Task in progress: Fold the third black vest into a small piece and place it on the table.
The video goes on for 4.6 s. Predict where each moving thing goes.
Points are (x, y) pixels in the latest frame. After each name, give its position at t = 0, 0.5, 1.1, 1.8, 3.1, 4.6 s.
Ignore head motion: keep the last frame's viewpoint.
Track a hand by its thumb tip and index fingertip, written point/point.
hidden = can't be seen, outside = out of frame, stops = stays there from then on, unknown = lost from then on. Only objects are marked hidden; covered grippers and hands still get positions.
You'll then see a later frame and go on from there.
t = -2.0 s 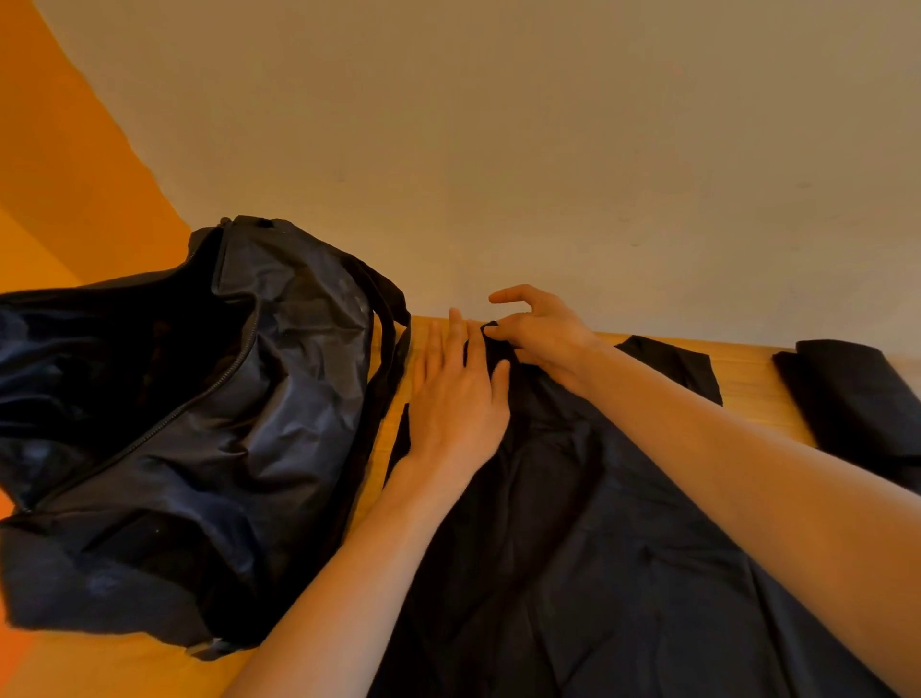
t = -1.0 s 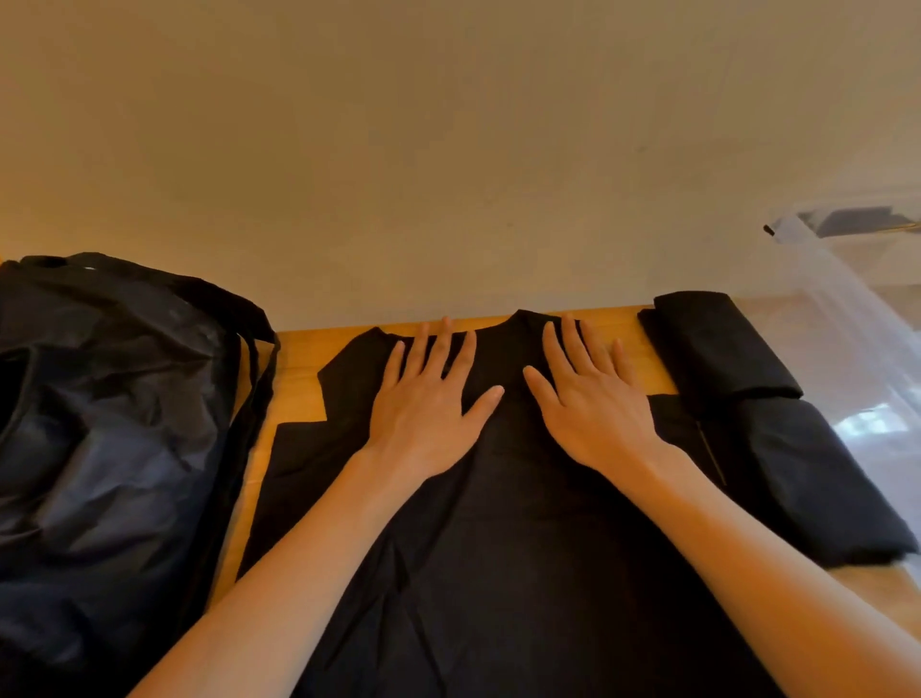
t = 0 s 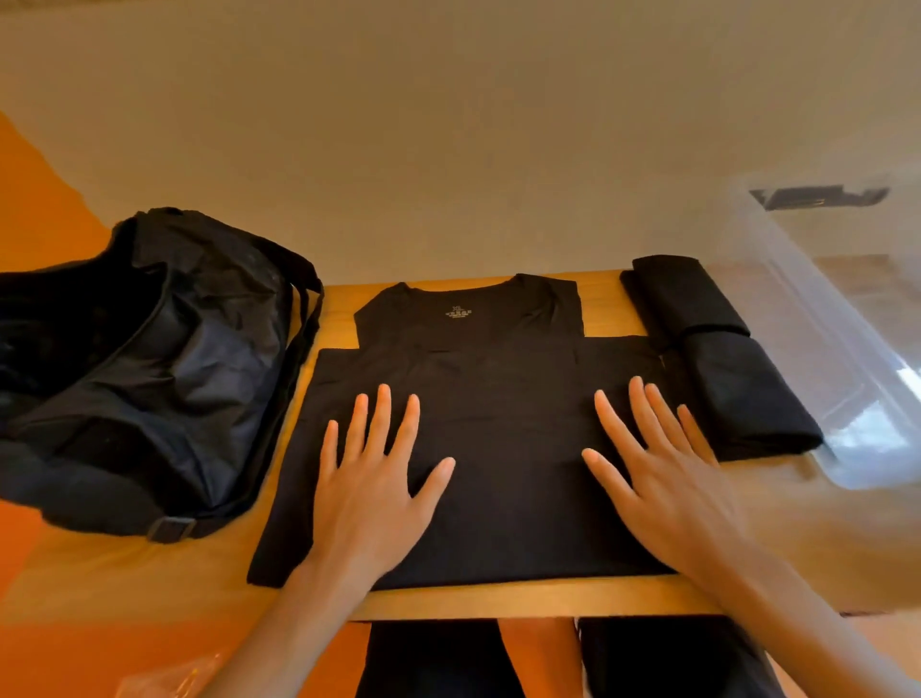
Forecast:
black vest: (489, 439) (480, 462) (479, 456) (490, 454) (494, 453) (499, 459)
left hand: (445, 458)/(410, 394) (406, 520)/(363, 444) (520, 324)/(532, 292) (533, 330)/(548, 292) (383, 344)/(375, 330) (384, 311)/(386, 305)
right hand: (594, 450)/(605, 384) (597, 508)/(610, 427) (517, 372)/(550, 328) (528, 407)/(556, 353) (561, 318)/(562, 303) (564, 305)/(573, 299)

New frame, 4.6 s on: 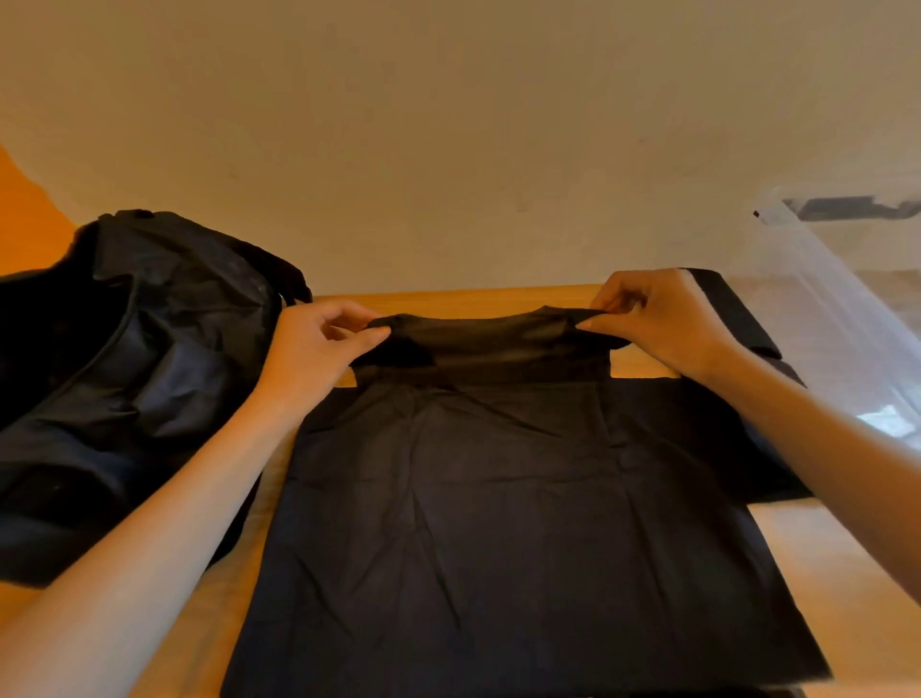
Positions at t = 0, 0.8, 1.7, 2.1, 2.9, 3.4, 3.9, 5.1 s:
black vest: (511, 496) (508, 530) (501, 532) (492, 534) (503, 532) (507, 535) (507, 540) (495, 520)
left hand: (383, 328)/(385, 321) (384, 495)/(391, 479) (440, 467)/(420, 388) (428, 487)/(393, 401) (433, 525)/(404, 426) (436, 543)/(414, 440) (423, 677)/(422, 538) (244, 697)/(280, 620)
right hand: (582, 324)/(592, 317) (613, 477)/(607, 459) (552, 456)/(563, 376) (543, 477)/(559, 394) (569, 488)/(592, 399) (577, 516)/(610, 424) (613, 662)/(592, 530) unknown

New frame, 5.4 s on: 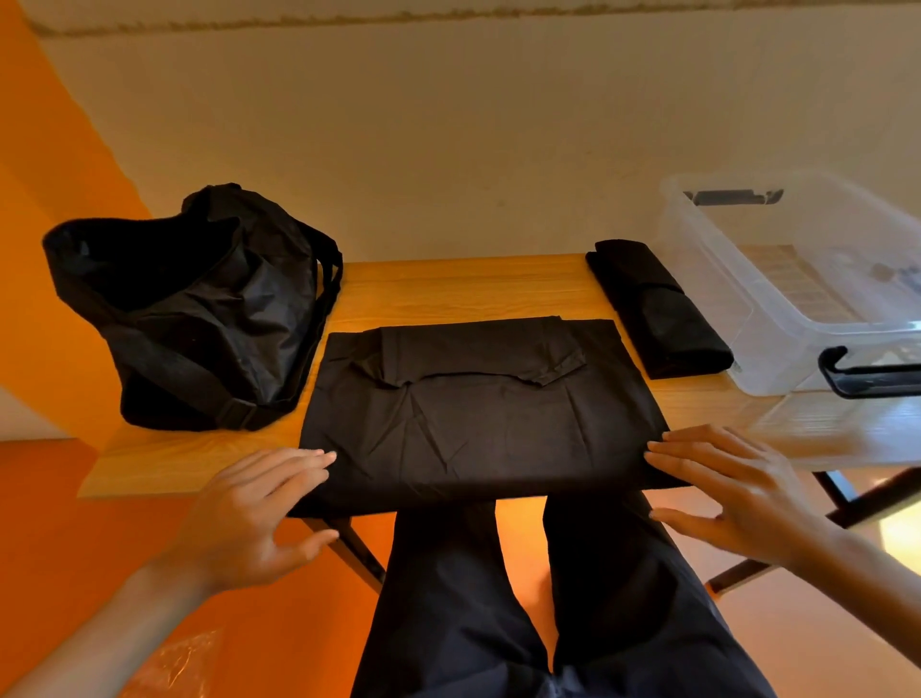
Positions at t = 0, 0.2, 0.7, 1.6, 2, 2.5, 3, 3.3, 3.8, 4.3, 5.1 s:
black vest: (482, 410) (483, 410) (466, 408) (465, 409) (479, 408) (482, 408) (483, 415) (482, 417) (485, 416) (485, 393) (478, 362)
left hand: (337, 522)/(330, 478) (400, 406)/(379, 341) (381, 373)/(348, 336) (392, 352)/(361, 313) (419, 375)/(405, 331) (371, 506)/(390, 445) (319, 497)/(343, 467) (306, 502)/(321, 478) (300, 498)/(312, 478) (299, 408)/(297, 397) (318, 320)/(319, 314)
right hand: (652, 492)/(650, 453) (584, 388)/(595, 341) (505, 365)/(541, 309) (486, 335)/(518, 300) (535, 346)/(561, 307) (555, 527)/(552, 431) (642, 486)/(629, 459) (645, 496)/(636, 454) (675, 484)/(657, 458) (682, 406)/(667, 387) (635, 310)/(637, 315)

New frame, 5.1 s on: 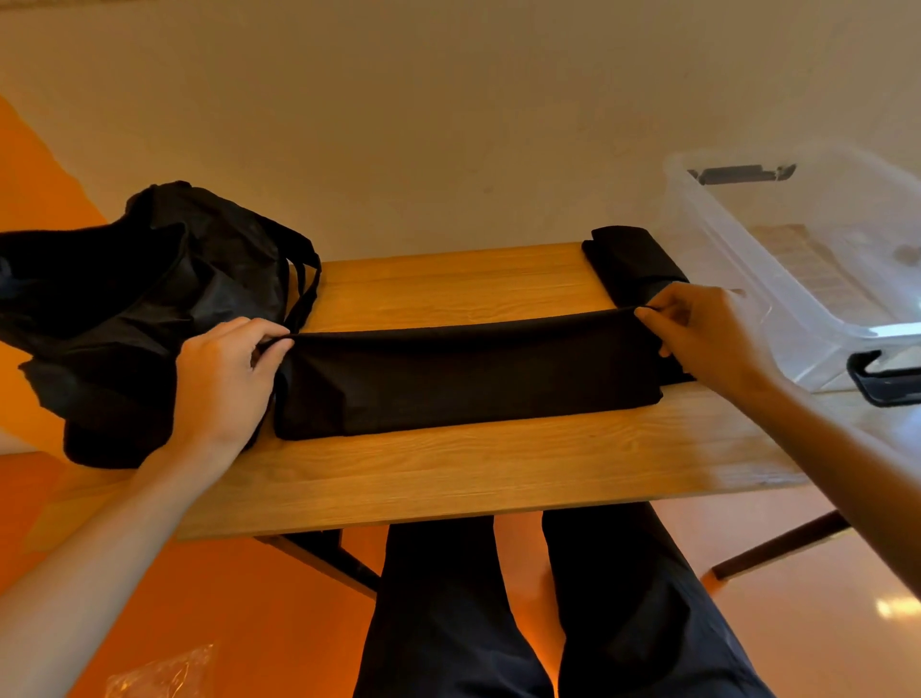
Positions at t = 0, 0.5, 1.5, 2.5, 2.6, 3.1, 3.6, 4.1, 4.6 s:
black vest: (468, 377) (467, 371) (461, 371) (479, 377) (484, 379) (484, 391) (492, 386) (503, 372) (508, 374)
left hand: (285, 338)/(285, 331) (302, 327)/(296, 320) (428, 383)/(390, 332) (425, 329)/(395, 287) (455, 340)/(416, 301) (484, 349)/(468, 296) (495, 335)/(483, 284) (518, 323)/(510, 276) (471, 549)/(505, 473)
right hand: (640, 311)/(643, 316) (619, 307)/(626, 313) (494, 372)/(510, 320) (539, 391)/(573, 334) (548, 388)/(567, 332) (515, 440)/(554, 362) (488, 439)/(491, 378) (485, 430)/(502, 364) (551, 533)/(542, 453)

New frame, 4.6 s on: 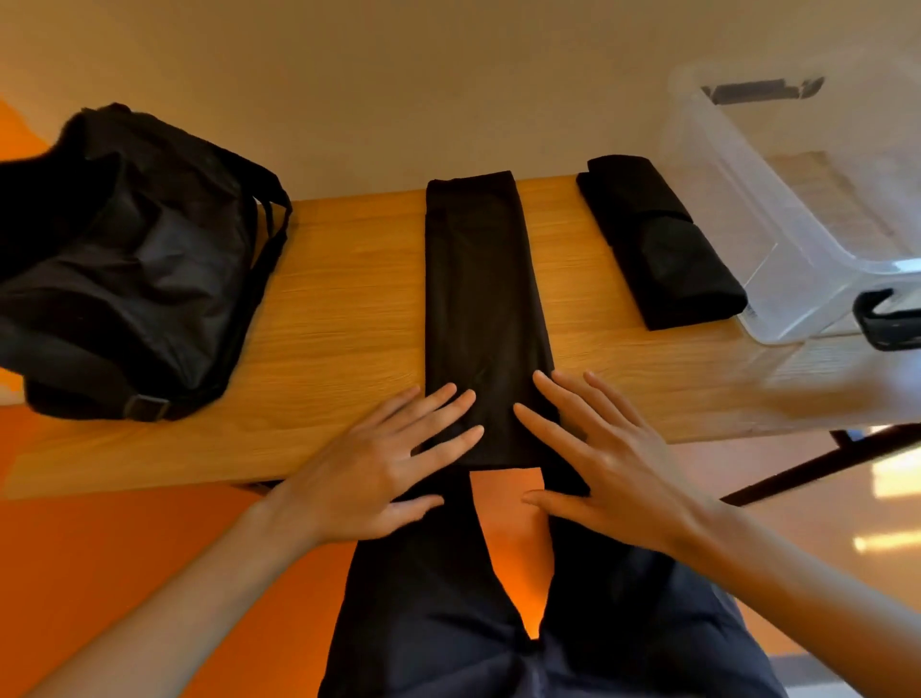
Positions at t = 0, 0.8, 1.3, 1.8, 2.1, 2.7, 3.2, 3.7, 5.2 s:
black vest: (485, 319) (486, 334) (476, 294) (477, 276) (478, 273) (479, 271) (472, 266) (475, 275) (485, 306)
left hand: (445, 497)/(480, 423) (436, 459)/(452, 445) (434, 332)/(436, 337) (425, 276)/(428, 299) (428, 264)/(428, 289) (436, 260)/(428, 283) (480, 324)/(468, 278) (487, 343)/(475, 291) (439, 182)/(433, 179)
right hand: (526, 482)/(520, 402) (561, 450)/(551, 434) (533, 337)/(532, 336) (520, 279)/(523, 302) (518, 271)/(521, 288) (522, 268)/(532, 283) (491, 307)/(500, 274) (495, 325)/(507, 284) (487, 183)/(500, 191)

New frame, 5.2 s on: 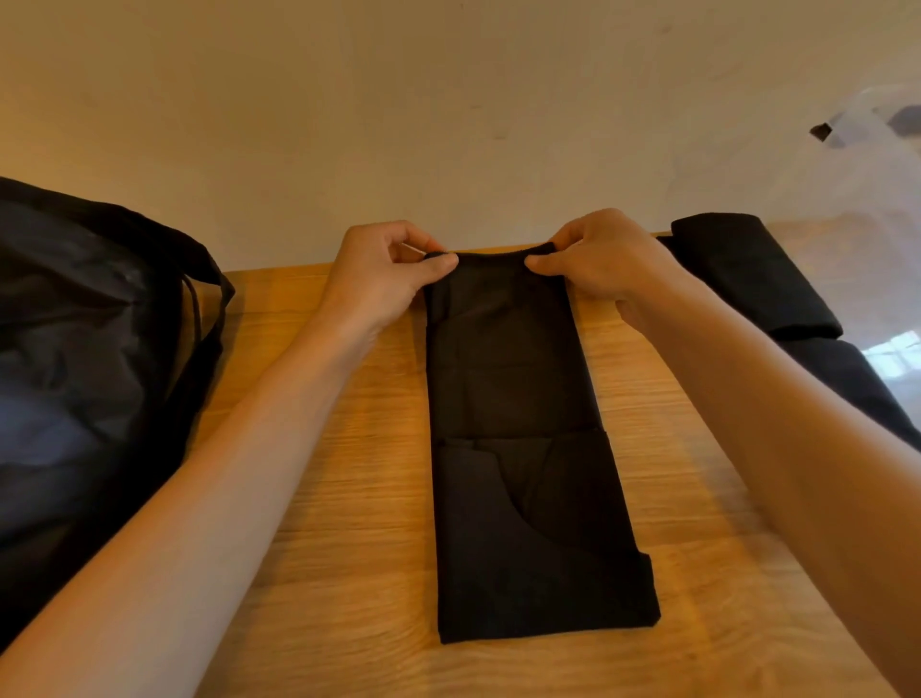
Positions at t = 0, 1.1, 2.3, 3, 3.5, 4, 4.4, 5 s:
black vest: (521, 439) (524, 439) (530, 472) (528, 473) (528, 476) (530, 476) (532, 476) (531, 485)
left hand: (454, 255)/(445, 251) (460, 281)/(448, 253) (501, 388)/(511, 326) (509, 373)/(540, 318) (511, 411)/(530, 312) (453, 426)/(497, 388) (464, 474)/(488, 389) (480, 667)/(511, 531)
right hand: (525, 255)/(540, 261) (547, 259)/(546, 252) (533, 352)/(535, 320) (574, 373)/(597, 347) (570, 390)/(592, 351) (555, 420)/(527, 352) (551, 425)/(518, 369) (588, 590)/(535, 480)

